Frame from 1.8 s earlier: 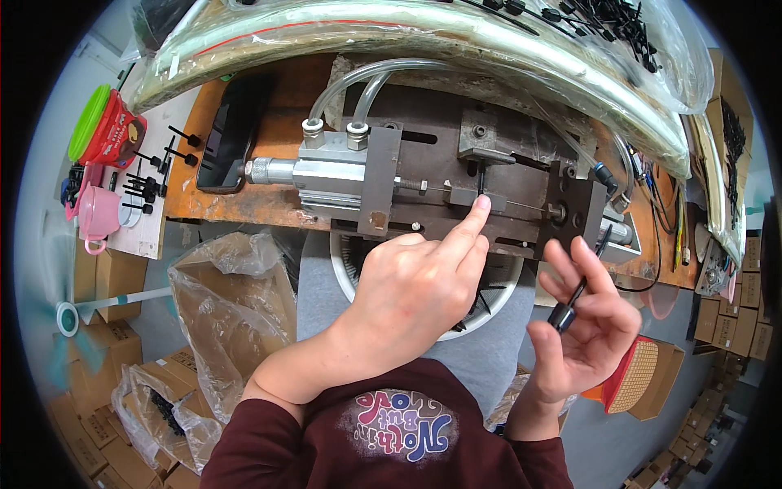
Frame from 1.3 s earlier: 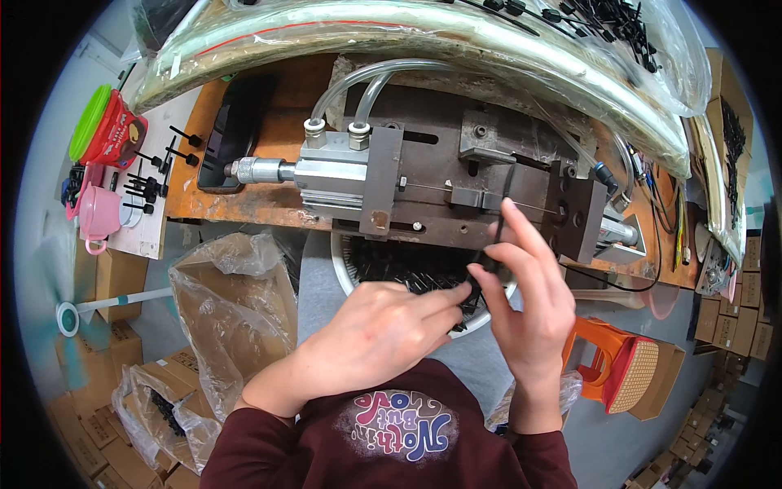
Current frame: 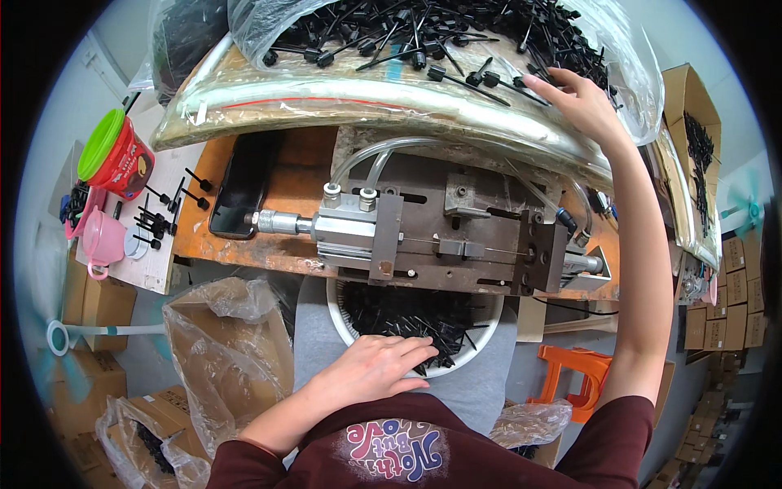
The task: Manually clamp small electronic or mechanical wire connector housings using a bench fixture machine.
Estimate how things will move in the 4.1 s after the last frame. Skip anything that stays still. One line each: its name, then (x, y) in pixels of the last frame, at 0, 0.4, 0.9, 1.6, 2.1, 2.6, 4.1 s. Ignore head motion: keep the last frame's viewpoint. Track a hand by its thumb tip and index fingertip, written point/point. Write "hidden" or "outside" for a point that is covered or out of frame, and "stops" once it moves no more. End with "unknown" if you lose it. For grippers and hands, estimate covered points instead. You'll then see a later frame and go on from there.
handful of black plastic stems: hidden (505, 81) (499, 77) (508, 79) (518, 83) (533, 86) (598, 65)
right hand: (526, 85)/(555, 73) (525, 99)/(524, 70) (524, 96)/(510, 51) (525, 91)/(519, 67) (540, 98)/(526, 67) (546, 102)/(545, 82) (592, 48)/(578, 48)

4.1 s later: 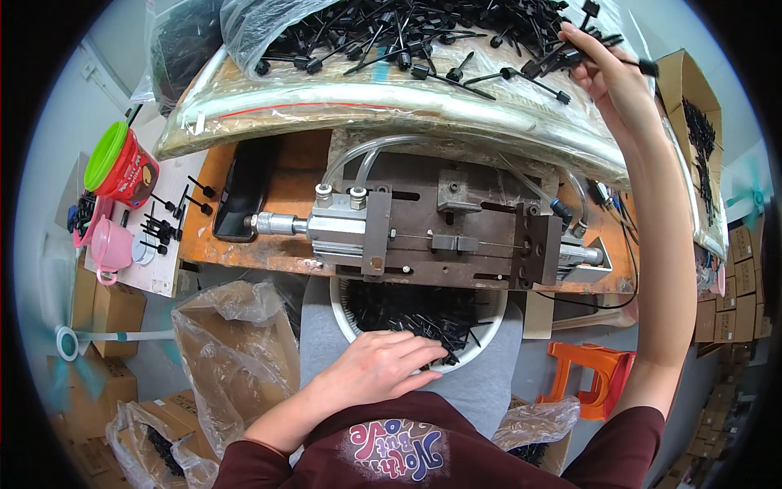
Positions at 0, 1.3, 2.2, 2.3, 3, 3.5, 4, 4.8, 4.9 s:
handful of black plastic stems: (580, 53) (560, 294) (549, 306) (547, 309) (532, 304) (529, 321) (528, 315) (518, 319) (496, 325)
black plastic stem with knob: hidden hidden hidden hidden hidden hidden (455, 275) (453, 251) (453, 251)
left hand: (435, 375)/(440, 352) (449, 310)/(454, 290) (454, 311)/(460, 283) (459, 316)/(465, 285) (453, 309)/(454, 288) (468, 351)/(494, 301) (439, 336)/(444, 306) (479, 345)/(482, 303) (477, 339)/(485, 295)
right hand: (572, 35)/(560, 37) (557, 290)/(544, 272) (540, 305)/(539, 293) (532, 306)/(537, 293) (520, 306)/(529, 296) (539, 311)/(526, 312) (529, 304)/(511, 308) (510, 308)/(509, 279) (495, 309)/(492, 279)

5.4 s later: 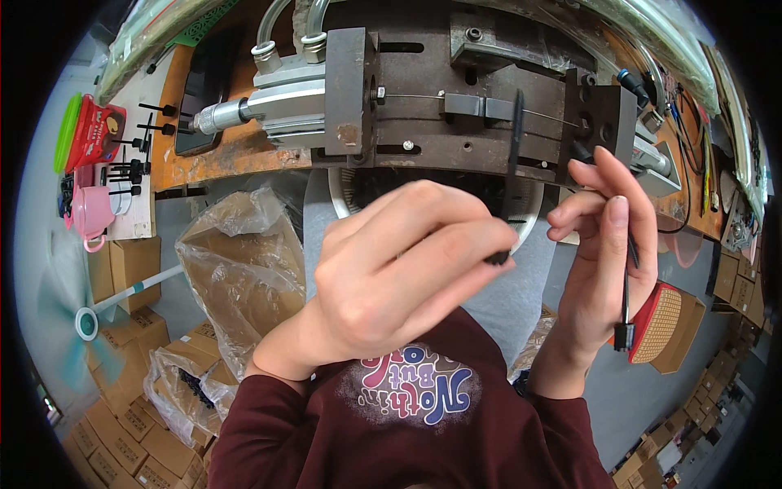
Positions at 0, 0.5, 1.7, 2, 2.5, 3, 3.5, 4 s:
white plastic colander basket: (437, 208) (437, 208) (437, 208) (437, 208) (437, 208) (437, 208) (428, 199) (428, 169)
heap of black plastic stems: (440, 186) (440, 186) (440, 186) (440, 186) (440, 186) (440, 186) (427, 210) (459, 195)
black plastic stem with knob: (511, 171) (482, 102) hidden hidden hidden hidden hidden hidden
black plastic stem with knob: hidden hidden (482, 97) (477, 157) hidden hidden hidden hidden
black plastic stem with knob: hidden hidden (623, 342) (560, 280) (483, 98) (470, 123) hidden hidden
left hand: (487, 263)/(504, 233) (467, 192)/(477, 160) (482, 196)/(484, 159) (513, 349)/(547, 306) (481, 192)/(481, 161) (372, 194)/(365, 205) (339, 186)/(327, 162) (320, 161)/(326, 163)
right hand: (622, 198)/(599, 147) (674, 225)/(602, 223) (664, 256)/(675, 215) (547, 190)/(603, 155) (514, 259)/(535, 235) (443, 243)/(445, 189) (432, 178)/(440, 136) (424, 286)/(431, 268)

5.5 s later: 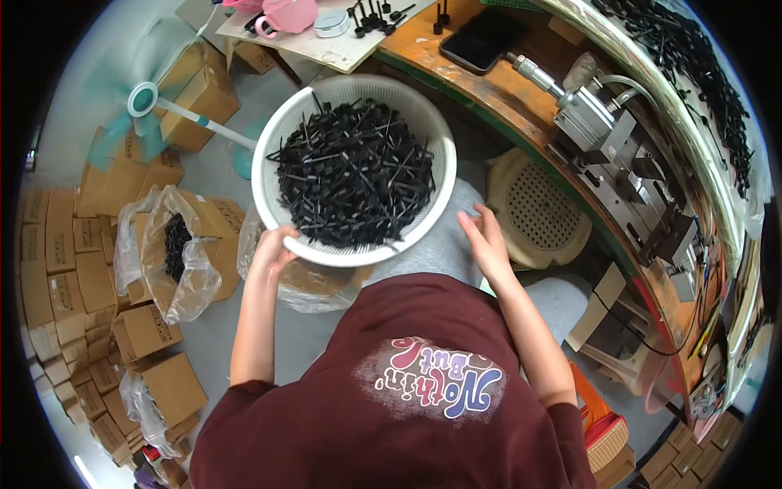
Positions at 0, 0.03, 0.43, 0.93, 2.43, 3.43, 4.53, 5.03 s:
white plastic colander basket: (354, 171) (348, 177) (306, 218) (525, 310) (477, 454) outside (538, 232) (537, 207)
heap of black plastic stems: (354, 174) (348, 180) (304, 231) (516, 270) (518, 459) (504, 445) stops
left hand: (293, 230)/(294, 224) (287, 238)/(288, 231) (202, 296)/(207, 279) (96, 253)/(125, 204) (531, 357)/(533, 358) (513, 294)/(518, 291) (474, 212)/(485, 212) (471, 230)/(489, 224)
right hand: (458, 217)/(475, 205) (448, 215)/(464, 203) (409, 260)/(419, 217) (633, 429)/(670, 366) outside outside (539, 306)/(551, 301) (508, 302)/(508, 302)

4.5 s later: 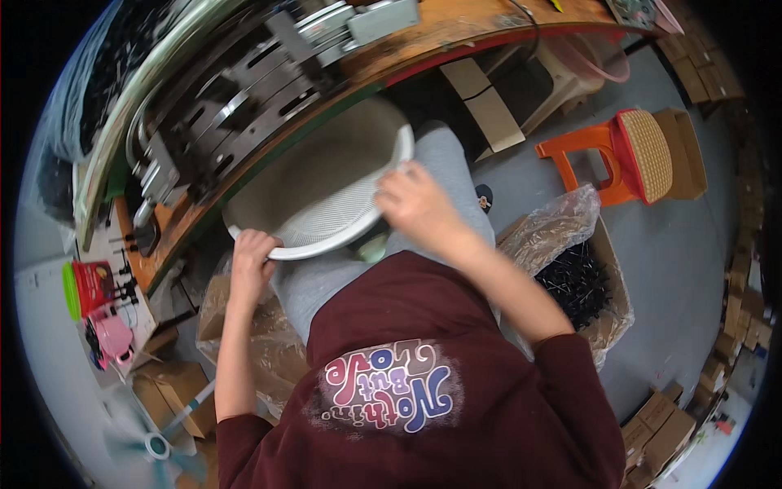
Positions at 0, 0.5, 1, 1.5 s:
white plastic colander basket: (324, 186) (324, 160) (330, 158) (349, 179)
left hand: (277, 256)/(277, 248) (316, 243)/(316, 223) (338, 229)/(347, 208) (357, 234)/(355, 197)
right hand: (390, 215)/(385, 204) (383, 242)/(385, 240) (388, 249)/(385, 242) (393, 273)/(381, 255)

